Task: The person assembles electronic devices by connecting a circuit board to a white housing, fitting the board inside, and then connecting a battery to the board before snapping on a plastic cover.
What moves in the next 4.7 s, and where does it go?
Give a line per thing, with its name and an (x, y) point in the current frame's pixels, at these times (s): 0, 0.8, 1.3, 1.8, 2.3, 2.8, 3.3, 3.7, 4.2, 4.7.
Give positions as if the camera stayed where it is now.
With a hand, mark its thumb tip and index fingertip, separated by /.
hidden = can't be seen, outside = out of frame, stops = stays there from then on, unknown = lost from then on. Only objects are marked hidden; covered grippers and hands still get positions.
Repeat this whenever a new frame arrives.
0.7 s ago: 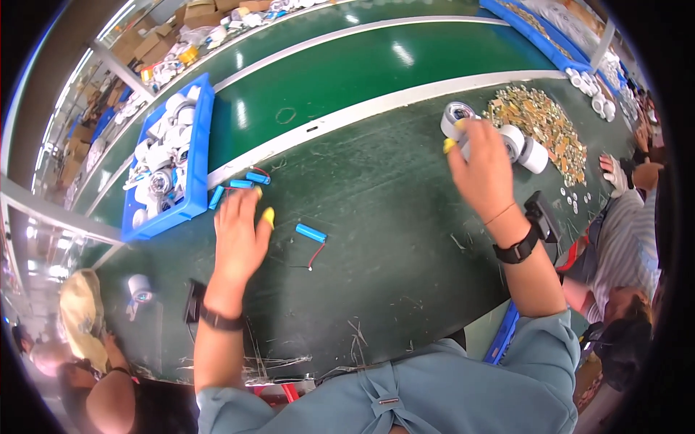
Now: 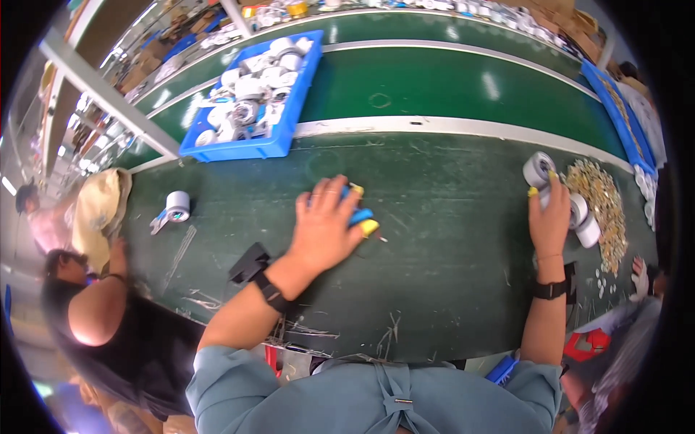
white housing with wired circuit board: (545, 197) (472, 262) (470, 261) (457, 255) (456, 256) (454, 256) (453, 255) (445, 253) stops
blue battery with red lead: (359, 217) hidden hidden hidden hidden hidden (371, 277) (366, 276) stops
left hand: (363, 228)/(358, 195) (349, 232)/(364, 213) (364, 257)/(376, 247) (387, 281)/(397, 265) (389, 282)/(396, 270) (381, 285)/(393, 275) (383, 284)/(394, 266) (384, 280)/(387, 267) (378, 277)/(383, 263) (377, 278)/(387, 265)
right hand: (537, 193)/(551, 174) (452, 319)/(446, 307) (414, 279)/(403, 286) (410, 286)/(401, 289) (408, 286)/(400, 289) (407, 287)/(406, 285) (402, 286)/(408, 288) (389, 289)/(402, 286) stops

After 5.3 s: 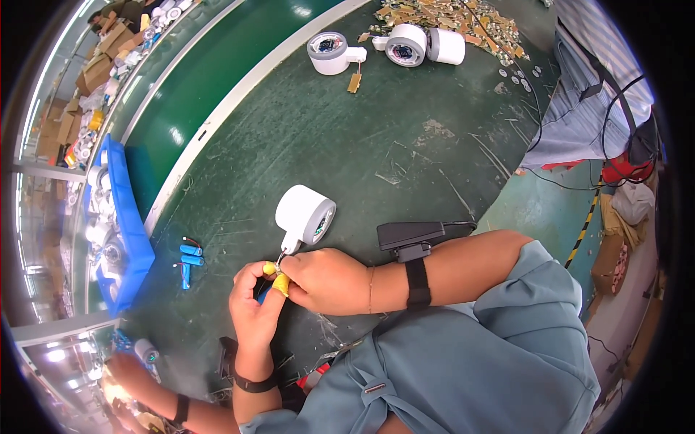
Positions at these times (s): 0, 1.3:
white housing with wired circuit board: (305, 215) (199, 321)
left hand: (281, 284)/(273, 271) (166, 272)/(167, 265)

